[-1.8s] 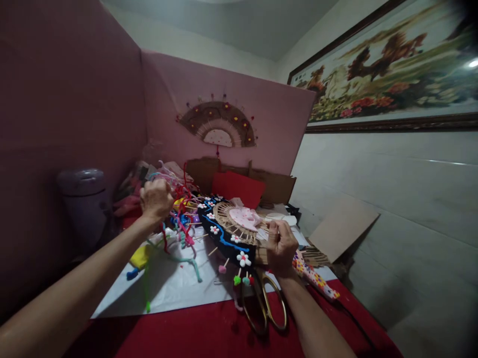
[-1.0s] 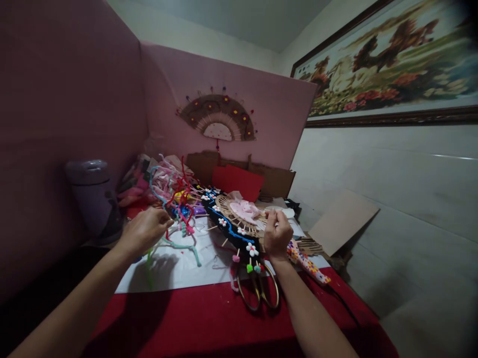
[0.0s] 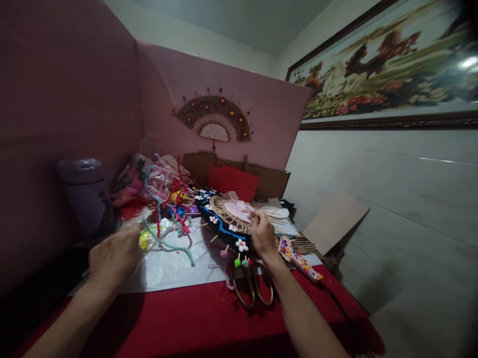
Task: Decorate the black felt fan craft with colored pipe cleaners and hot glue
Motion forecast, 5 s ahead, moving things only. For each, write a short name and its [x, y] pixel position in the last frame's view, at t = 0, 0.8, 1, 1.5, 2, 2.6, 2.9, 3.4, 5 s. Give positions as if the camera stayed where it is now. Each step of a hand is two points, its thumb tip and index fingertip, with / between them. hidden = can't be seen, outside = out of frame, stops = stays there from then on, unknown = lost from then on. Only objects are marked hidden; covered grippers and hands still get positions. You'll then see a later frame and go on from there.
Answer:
bright green pipe cleaner: [145, 225] [132, 261] stops
short red pipe cleaner: hidden hidden hidden hidden hidden hidden hidden [212, 253] [186, 231]
pale pink pipe cleaner: [228, 282] [228, 282] [228, 282] [228, 282] [228, 282] [228, 282] [228, 282] [215, 265] [188, 271]
left hand: [144, 237]/[146, 239] [216, 252]/[219, 241] [218, 250]/[223, 241] [197, 244]/[205, 247] [185, 236]/[191, 239] [224, 273]/[227, 281] [220, 274]/[223, 280] [199, 258]/[205, 262] [180, 219]/[183, 218]

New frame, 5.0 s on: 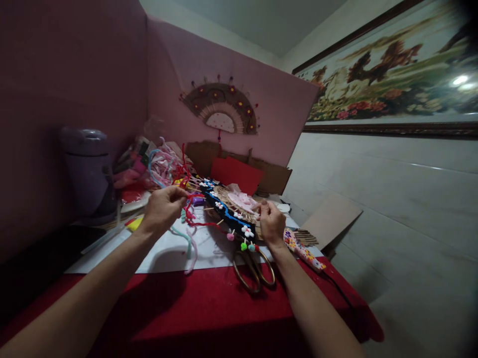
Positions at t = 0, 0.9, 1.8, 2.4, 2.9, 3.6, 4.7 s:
short red pipe cleaner: [193, 214] [220, 208] [239, 229] [241, 222] [242, 224] [246, 229] [245, 233]
left hand: [187, 201]/[189, 201] [216, 211]/[214, 213] [232, 231]/[228, 231] [232, 236]/[235, 238] [226, 229]/[231, 240] [235, 231]/[239, 238] [230, 234]/[237, 237]

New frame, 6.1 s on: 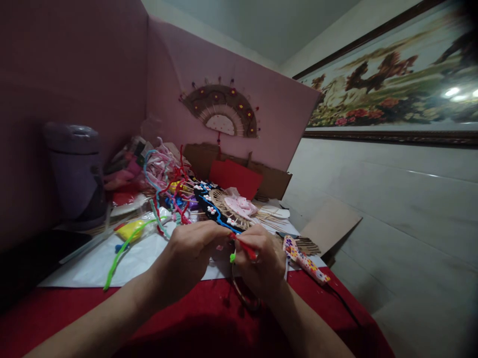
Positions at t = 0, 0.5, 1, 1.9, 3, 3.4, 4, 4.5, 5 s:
short red pipe cleaner: [245, 246] [247, 244] [240, 249] [246, 246] [238, 243] [240, 240] [240, 241] [235, 239] [235, 239]
left hand: [221, 235]/[231, 243] [228, 241]/[236, 246] [226, 236]/[231, 244] [232, 237]/[238, 245] [230, 242]/[234, 251] [226, 237]/[237, 240] [230, 241]/[235, 245] [229, 244]/[235, 249] [236, 242]/[237, 245]

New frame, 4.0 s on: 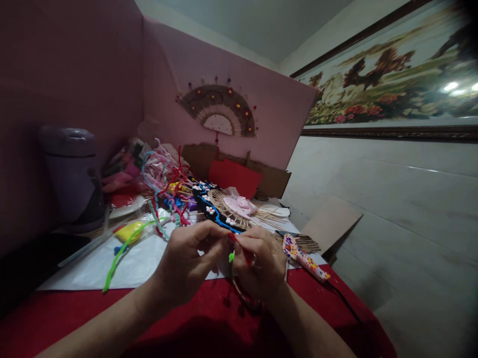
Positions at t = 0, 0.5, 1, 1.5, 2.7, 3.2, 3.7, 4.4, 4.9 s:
short red pipe cleaner: [237, 241] [233, 238] [232, 239] [231, 240] [213, 218] [207, 214] [205, 212] [206, 216] [207, 217]
left hand: [227, 240]/[232, 245] [226, 244]/[232, 249] [232, 242]/[234, 244] [229, 244]/[236, 248] [207, 223]/[214, 228] [206, 218]/[210, 228] [201, 219]/[207, 224] [201, 216]/[206, 217] [202, 229]/[202, 236]
right hand: [237, 247]/[233, 246] [236, 244]/[231, 242] [239, 244]/[233, 243] [241, 245]/[234, 243] [220, 222]/[218, 232] [214, 215]/[205, 220] [211, 214]/[209, 224] [210, 221]/[205, 228] [211, 224]/[205, 234]

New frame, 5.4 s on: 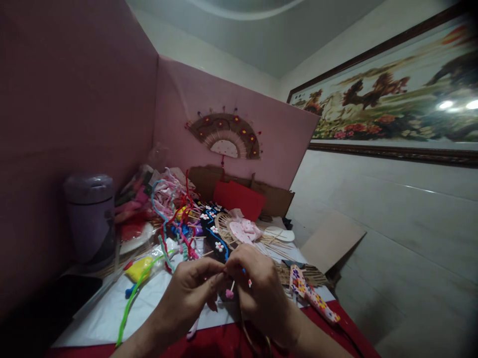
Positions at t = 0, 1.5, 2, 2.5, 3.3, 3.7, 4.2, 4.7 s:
short red pipe cleaner: [226, 271] hidden [222, 271] [225, 285] [224, 282] [216, 267] [219, 268] [228, 271]
left hand: [230, 275]/[232, 281] [229, 273]/[231, 275] [227, 272]/[223, 278] [229, 282]/[228, 277] [225, 281]/[229, 279] [218, 262]/[218, 268] [220, 262]/[217, 276] [230, 273]/[229, 279]
right hand: [236, 271]/[231, 279] [229, 276]/[227, 281] [225, 275]/[227, 280] [227, 284]/[228, 286] [222, 281]/[221, 288] [227, 258]/[228, 276] [226, 270]/[218, 271] [235, 275]/[229, 275]

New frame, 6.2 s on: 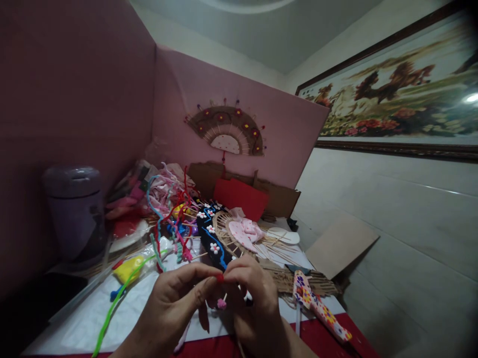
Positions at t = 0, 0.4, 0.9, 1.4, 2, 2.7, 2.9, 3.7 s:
left hand: [220, 281]/[224, 282] [219, 280]/[222, 277] [218, 283]/[218, 285] [219, 284]/[216, 286] [211, 289]/[213, 296] [217, 280]/[215, 278] [218, 282]/[216, 284] [215, 285]/[214, 288]
right hand: [230, 286]/[224, 287] [231, 284]/[225, 286] [222, 286]/[219, 290] [220, 290]/[217, 294] [217, 289]/[217, 301] [218, 280]/[216, 291] [216, 282]/[217, 293] [216, 285]/[218, 296]

